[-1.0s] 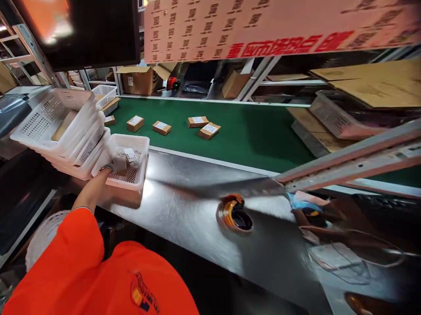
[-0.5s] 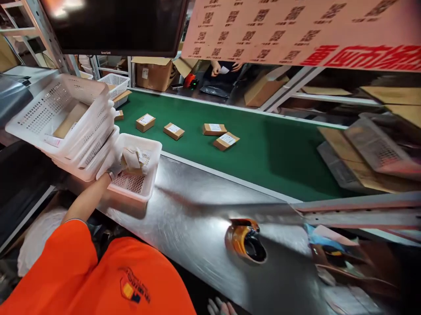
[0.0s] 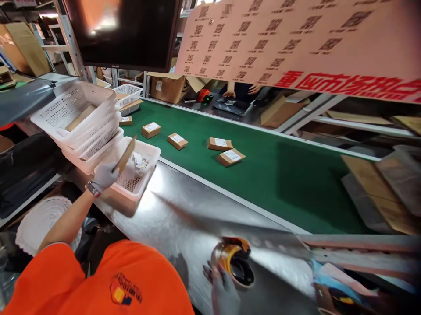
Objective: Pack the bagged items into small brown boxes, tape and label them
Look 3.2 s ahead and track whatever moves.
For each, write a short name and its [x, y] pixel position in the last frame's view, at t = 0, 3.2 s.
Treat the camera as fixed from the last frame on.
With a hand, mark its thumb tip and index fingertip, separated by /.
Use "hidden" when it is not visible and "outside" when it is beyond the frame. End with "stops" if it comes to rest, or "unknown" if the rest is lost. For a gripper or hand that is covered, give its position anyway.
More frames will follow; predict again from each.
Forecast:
right hand: [212, 264]/[214, 261] [217, 254]/[240, 253]

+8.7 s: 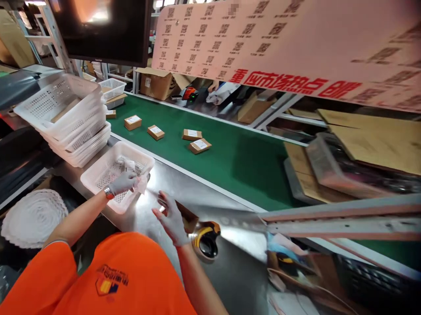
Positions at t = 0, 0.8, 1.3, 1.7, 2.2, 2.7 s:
pink bubble wrap bag: [141, 182] [155, 199] [132, 194] [105, 177] [110, 178] [109, 180]
left hand: [146, 178]/[136, 184] [148, 194]/[143, 199] [127, 181]/[126, 186] [95, 173]/[92, 174] [101, 176]/[102, 176] [105, 175]/[106, 171]
right hand: [154, 207]/[158, 193] [161, 195]/[162, 205] [141, 188]/[142, 195] [139, 173]/[140, 169] [133, 176]/[136, 175] [133, 189]/[131, 181]

